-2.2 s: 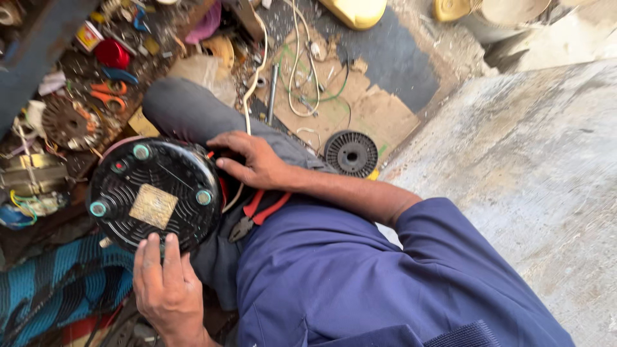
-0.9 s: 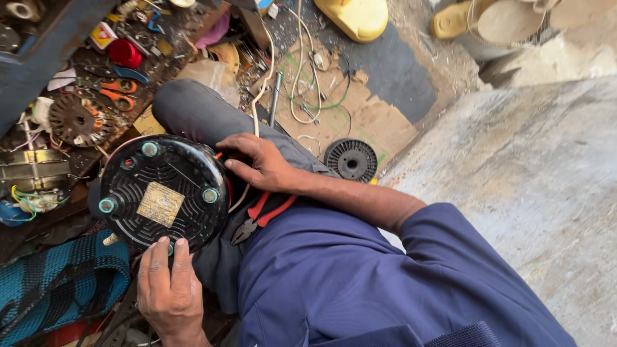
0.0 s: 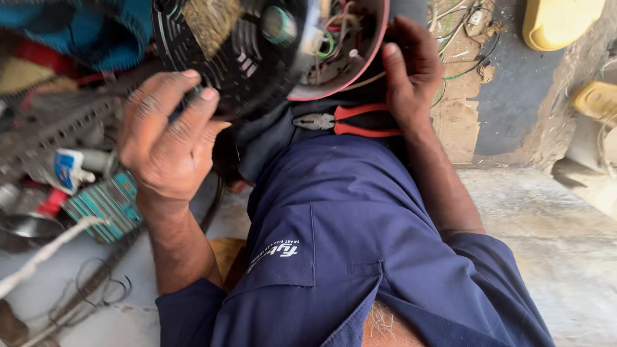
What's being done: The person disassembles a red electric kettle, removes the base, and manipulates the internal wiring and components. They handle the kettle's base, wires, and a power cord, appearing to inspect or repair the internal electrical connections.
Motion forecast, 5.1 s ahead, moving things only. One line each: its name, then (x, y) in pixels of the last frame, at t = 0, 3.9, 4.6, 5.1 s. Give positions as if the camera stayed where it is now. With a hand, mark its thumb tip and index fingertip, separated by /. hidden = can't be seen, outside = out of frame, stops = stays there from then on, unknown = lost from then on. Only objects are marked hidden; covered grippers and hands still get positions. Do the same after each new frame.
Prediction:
black round base cover: (234, 43) (270, 33) (265, 35) (285, 34)
left hand: (231, 107)/(214, 87) (207, 58)/(165, 32) (200, 58)/(163, 33) (212, 58)/(181, 30)

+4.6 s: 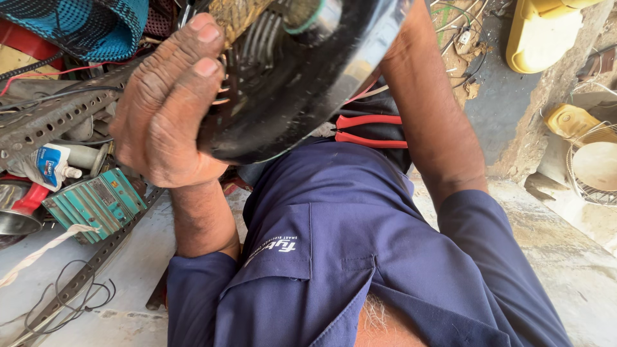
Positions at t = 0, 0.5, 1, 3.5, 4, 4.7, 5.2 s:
black round base cover: (294, 67) (310, 67) (126, 83) hidden hidden hidden hidden
red appliance housing with motor: hidden hidden (306, 39) (314, 8) (315, 7) (318, 13) (318, 13)
thin black wire: hidden hidden hidden (370, 12) (378, 23) (393, 40) (389, 39)
left hand: (237, 83)/(209, 62) (245, 83)/(224, 60) (123, 93)/(80, 92) unknown

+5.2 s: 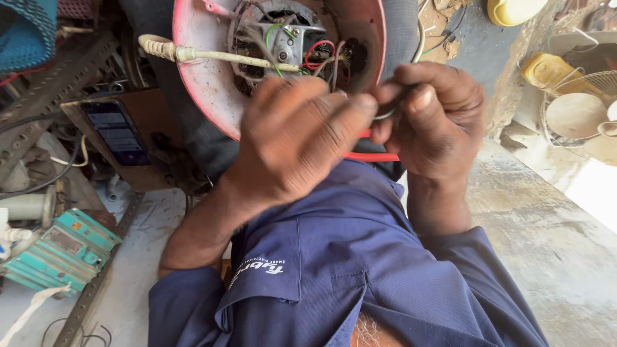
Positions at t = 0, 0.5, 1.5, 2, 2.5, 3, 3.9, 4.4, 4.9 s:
red appliance housing with motor: (280, 53) (280, 53) (280, 53) (280, 53) (280, 53) (280, 53) (284, 63) stops
thin black wire: (384, 113) (372, 108) (312, 94) (313, 95) (313, 97) (314, 99) (316, 94) (314, 138) (303, 141)
left hand: (365, 125)/(367, 102) (358, 104)/(359, 87) (295, 70)/(305, 57) (313, 63)/(315, 51) (288, 79)/(287, 72) (295, 102)/(299, 93) (294, 94)/(290, 86) (296, 141)/(293, 136) (280, 139)/(272, 133)
right hand: (423, 97)/(406, 81) (405, 110)/(402, 94) (430, 53)/(429, 46) (445, 37)/(452, 24) unknown

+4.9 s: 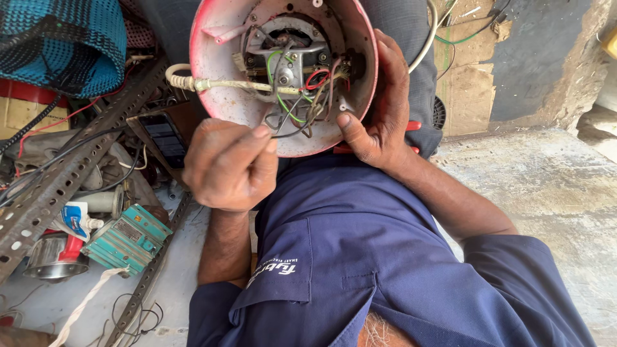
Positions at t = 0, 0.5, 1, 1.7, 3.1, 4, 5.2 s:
red appliance housing with motor: (283, 63) (280, 62) (267, 60) (274, 67) (273, 68) (270, 67) (252, 61)
thin black wire: (291, 132) (246, 118) (254, 134) (282, 144) (234, 117) stops
left hand: (269, 131)/(256, 125) (215, 112)/(199, 102) (223, 131)/(201, 128) (273, 141)/(254, 135) (194, 100)/(185, 91) (195, 94)/(186, 90) (195, 94)/(182, 88)
right hand: (341, 119)/(381, 45) (342, 121)/(382, 43) (334, 121)/(375, 51) (332, 130)/(375, 57) (335, 127)/(376, 58) (367, 95)/(372, 59) (360, 73)/(362, 73)

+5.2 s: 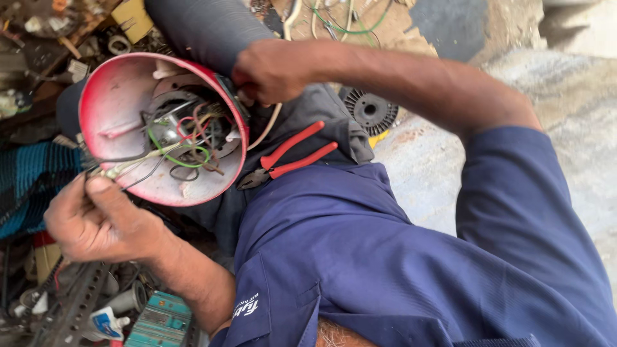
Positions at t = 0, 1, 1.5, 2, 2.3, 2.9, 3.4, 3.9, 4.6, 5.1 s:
red appliance housing with motor: (162, 130) (167, 128) (176, 126) (178, 126) (176, 126) (174, 130) (173, 130) (161, 128) (173, 127) (177, 128)
left hand: (91, 180)/(85, 180) (98, 177)/(87, 176) (106, 173)/(95, 175) (104, 182)/(91, 182) (100, 179)/(91, 180) (93, 177)/(88, 177) (96, 182)/(89, 181) (78, 177)/(72, 178) (96, 183)/(88, 181) (94, 178)/(87, 177)
right hand: (249, 96)/(254, 94) (254, 98)/(259, 91) (253, 95)/(261, 95) (253, 93)/(261, 95) (251, 94)/(261, 96) (249, 97)/(268, 96) (250, 97)/(268, 96) (246, 98)/(256, 103) (254, 94)/(261, 97) (250, 95)/(266, 97)

